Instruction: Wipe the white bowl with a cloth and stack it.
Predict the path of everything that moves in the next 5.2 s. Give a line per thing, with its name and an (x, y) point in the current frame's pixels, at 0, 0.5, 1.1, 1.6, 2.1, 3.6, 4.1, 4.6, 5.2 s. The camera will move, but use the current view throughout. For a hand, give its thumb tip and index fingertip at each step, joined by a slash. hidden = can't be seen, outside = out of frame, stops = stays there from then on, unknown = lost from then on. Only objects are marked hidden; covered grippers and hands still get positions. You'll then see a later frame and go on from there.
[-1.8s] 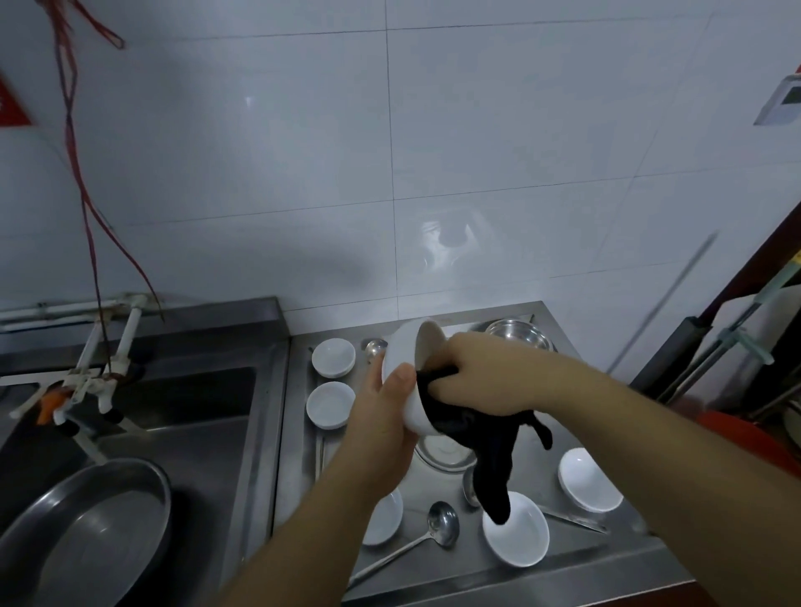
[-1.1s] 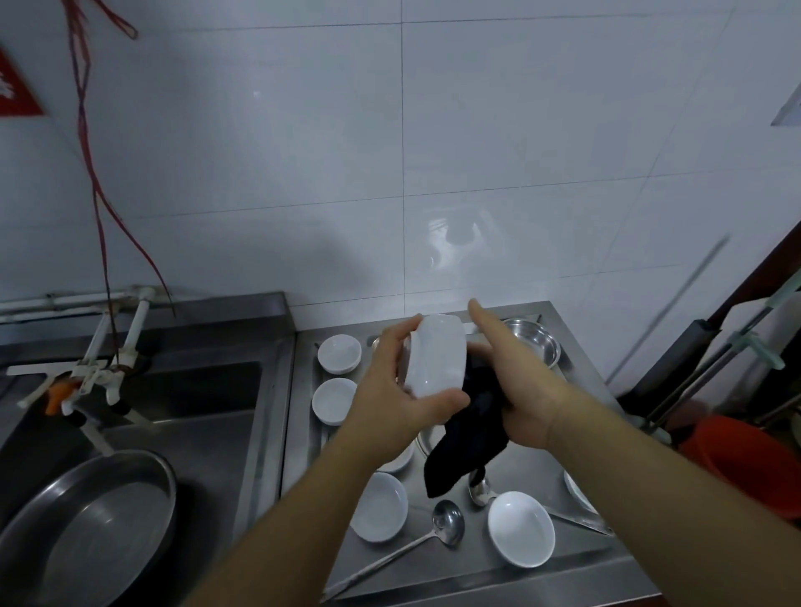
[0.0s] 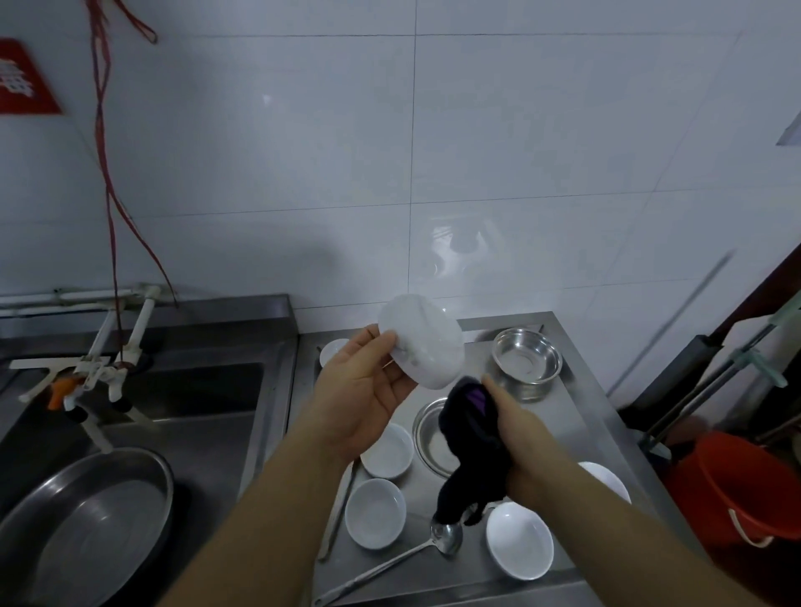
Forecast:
white ceramic bowl: (422, 340) (447, 398) (456, 361) (455, 354) (466, 343) (448, 330) (472, 355) (513, 379) (582, 368)
dark cloth with purple patch: (473, 448) (436, 341) (487, 362) (492, 361) (486, 388) (486, 354) (512, 388) (561, 418) (632, 383)
left hand: (393, 336)/(405, 328) (450, 377)/(461, 348) (435, 362)/(448, 366) (423, 330)/(442, 321) (449, 352)/(463, 337) (468, 373)/(455, 378) (487, 401)/(487, 389) (472, 378)/(483, 376) (553, 368)/(553, 365)
right hand: (477, 370)/(452, 399) (431, 358)/(421, 327) (479, 291)/(445, 316) (487, 295)/(463, 308) (496, 313)/(465, 328) (491, 307)/(482, 314) (503, 334)/(501, 334) (550, 365)/(540, 360) (612, 356)/(611, 357)

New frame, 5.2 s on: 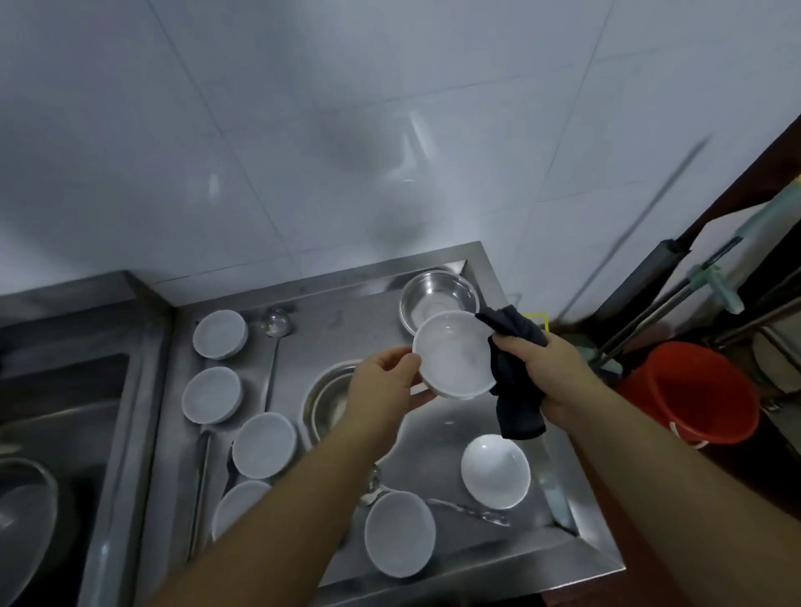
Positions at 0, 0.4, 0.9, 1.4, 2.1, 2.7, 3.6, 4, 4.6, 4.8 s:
white ceramic bowl: (457, 355) (479, 362) (470, 381) (466, 388) stops
white ceramic bowl: (496, 471) (496, 471) (496, 471) (496, 471) (493, 473) (420, 406) (154, 492) (107, 473) (59, 477) (20, 488)
dark cloth with purple patch: (514, 372) (523, 365) (507, 375) (511, 381) (545, 424) (452, 389) (128, 493) (106, 458) (86, 606) outside
left hand: (416, 362)/(420, 355) (449, 364)/(452, 359) (445, 386)/(445, 385) (440, 399)/(436, 397) (470, 473)/(469, 469) (412, 427)/(419, 417) (45, 540)/(193, 449) outside/(136, 419) outside/(137, 437) outside/(116, 448)
right hand: (492, 337)/(495, 335) (508, 355)/(511, 345) (502, 377)/(509, 374) (508, 378)/(514, 372) (541, 421)/(545, 406) (453, 374)/(456, 346) (137, 506)/(91, 467) (85, 473)/(73, 452) (19, 523)/(11, 540) outside

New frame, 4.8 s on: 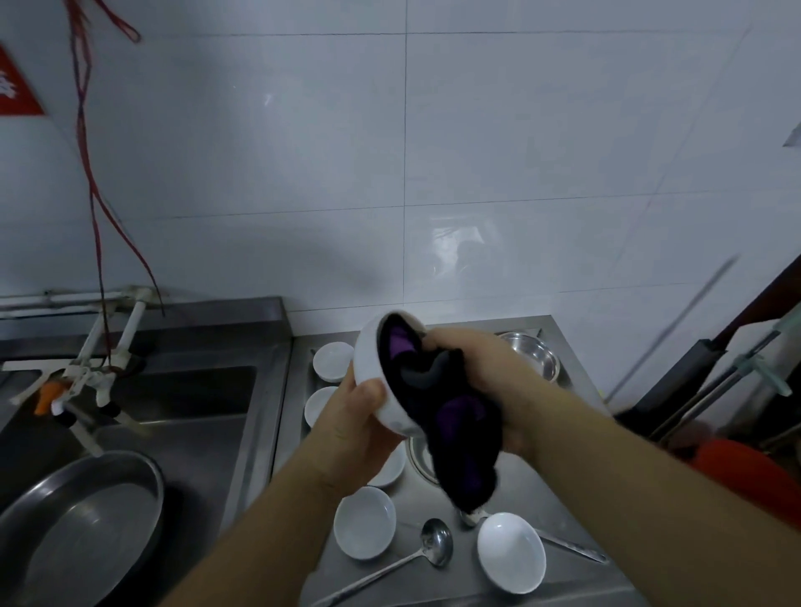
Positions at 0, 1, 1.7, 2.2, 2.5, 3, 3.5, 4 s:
white ceramic bowl: (389, 370) (388, 386) (413, 395) (414, 370) (388, 359) (408, 418) (419, 382) (416, 344)
dark cloth with purple patch: (451, 415) (436, 421) (465, 468) (460, 454) (452, 462) (387, 365) (447, 343) (447, 388)
left hand: (414, 367)/(445, 356) (423, 396)/(408, 353) (437, 441)/(414, 331) (382, 387)/(407, 380) (347, 357)/(374, 348) (399, 403)/(408, 384) (397, 371)/(417, 366) (400, 351)/(416, 355)
right hand: (410, 355)/(416, 374) (416, 359)/(394, 367) (415, 359)/(390, 385) (456, 343)/(408, 354) (445, 370)/(418, 405) (398, 376)/(399, 343) (426, 301)/(417, 320) (437, 316)/(409, 336)

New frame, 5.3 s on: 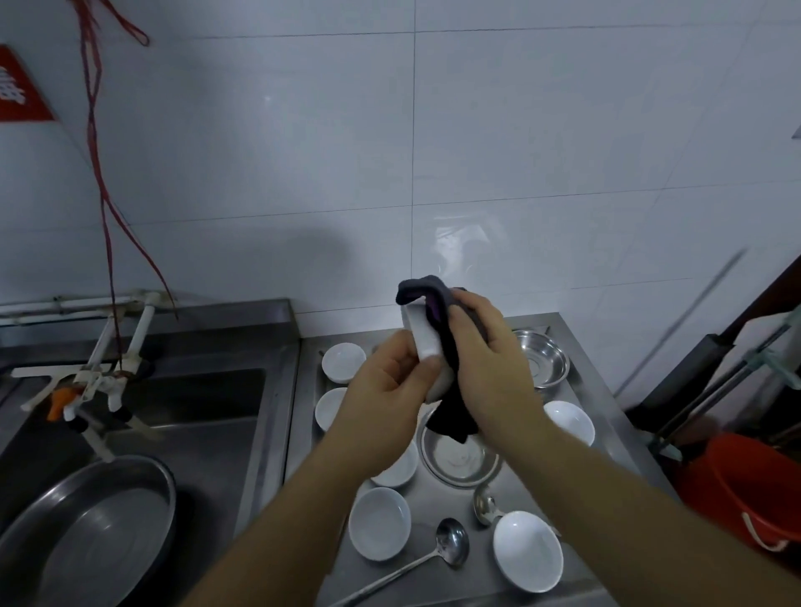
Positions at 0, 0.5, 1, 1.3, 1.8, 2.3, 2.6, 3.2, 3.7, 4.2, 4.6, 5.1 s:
white ceramic bowl: (427, 344) (432, 362) (456, 385) (481, 402) (540, 411) (592, 415) (590, 415) (574, 416) stops
dark cloth with purple patch: (444, 344) (474, 401) (496, 434) (515, 455) (594, 442) (643, 434) (633, 420) (605, 414) (618, 414) (619, 451) (572, 490) (567, 496)
left hand: (433, 359)/(442, 358) (455, 404)/(450, 404) (473, 427)/(479, 409) (432, 391)/(431, 383) (502, 403)/(512, 397) (561, 412)/(556, 410) (560, 413)/(557, 415) (543, 414)/(548, 412) (541, 419)/(551, 420) (522, 455)/(518, 455) (502, 541)/(494, 541) (514, 558)/(516, 555)
right hand: (451, 310)/(435, 294) (455, 338)/(446, 350) (486, 363)/(484, 366) (516, 383)/(505, 386) (567, 407)/(571, 402) (623, 421)/(629, 407) (619, 417)/(627, 400) (603, 421)/(601, 411) (608, 412)/(615, 407) (609, 450)/(614, 446) (568, 498)/(572, 488) (559, 504)/(559, 493)

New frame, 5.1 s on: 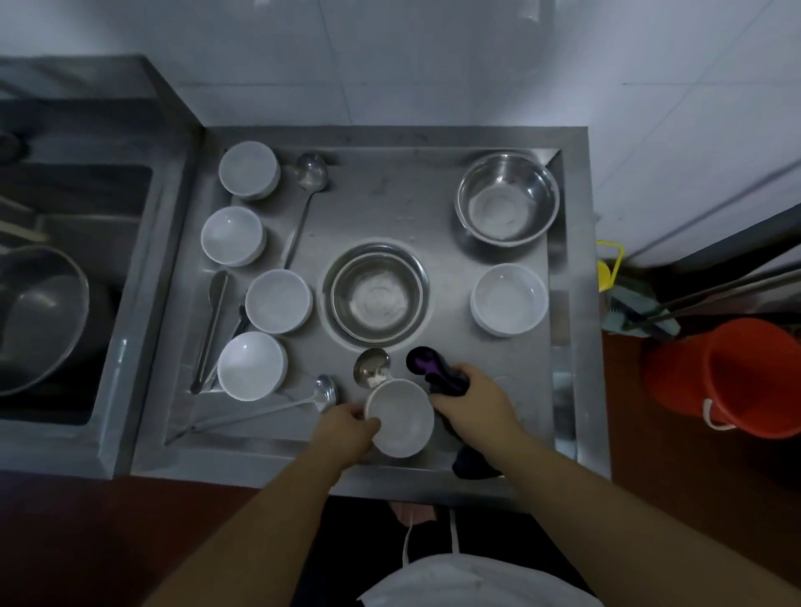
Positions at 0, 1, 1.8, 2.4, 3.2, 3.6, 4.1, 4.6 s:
white ceramic bowl: (399, 418) (186, 282) (34, 259) outside outside outside (42, 222) (32, 236)
dark cloth with purple patch: (447, 390) (136, 280) (117, 388) (123, 386) outside (4, 498) (67, 458) outside
left hand: (373, 427)/(377, 425) (110, 299)/(203, 288) outside/(93, 196) outside/(74, 205) outside outside outside/(35, 212) outside
right hand: (432, 398)/(440, 385) (146, 324)/(141, 269) (30, 265)/(68, 260) (22, 211)/(13, 218) outside outside (17, 217)/outside outside

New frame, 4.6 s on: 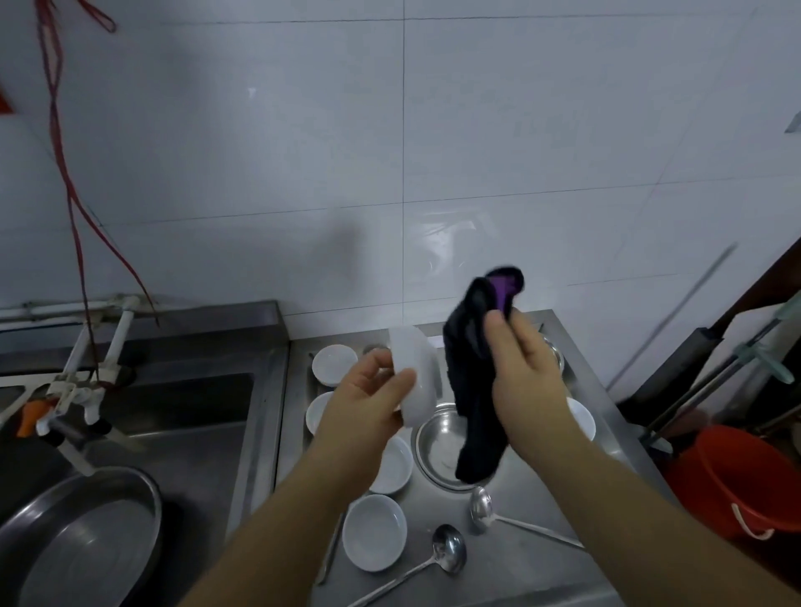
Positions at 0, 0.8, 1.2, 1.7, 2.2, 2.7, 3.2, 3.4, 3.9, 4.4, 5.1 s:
white ceramic bowl: (414, 374) (445, 371) (448, 357) (449, 344) (462, 350) (454, 369) (471, 392) (494, 395) (572, 397) (598, 420) (576, 412)
dark cloth with purple patch: (478, 369) (456, 430) (467, 429) (459, 449) (493, 416) (475, 449) (507, 469) (538, 462) (631, 431) (646, 442) (617, 412)
left hand: (409, 372)/(414, 360) (436, 390)/(441, 379) (445, 380)/(452, 338) (455, 387)/(443, 394) (472, 397)/(462, 401) (457, 399)/(459, 399) (421, 394)/(439, 388) (445, 392)/(461, 385) (534, 393)/(539, 388) (568, 416)/(565, 412) (547, 415)/(549, 415)
right hand: (486, 312)/(470, 314) (458, 324)/(420, 344) (465, 322)/(437, 340) (457, 355)/(430, 361) (480, 323)/(475, 339) (479, 356)/(469, 365) (507, 376)/(488, 387) (528, 387)/(521, 392) (605, 393)/(617, 387) (629, 419)/(632, 409) (605, 414)/(611, 403)

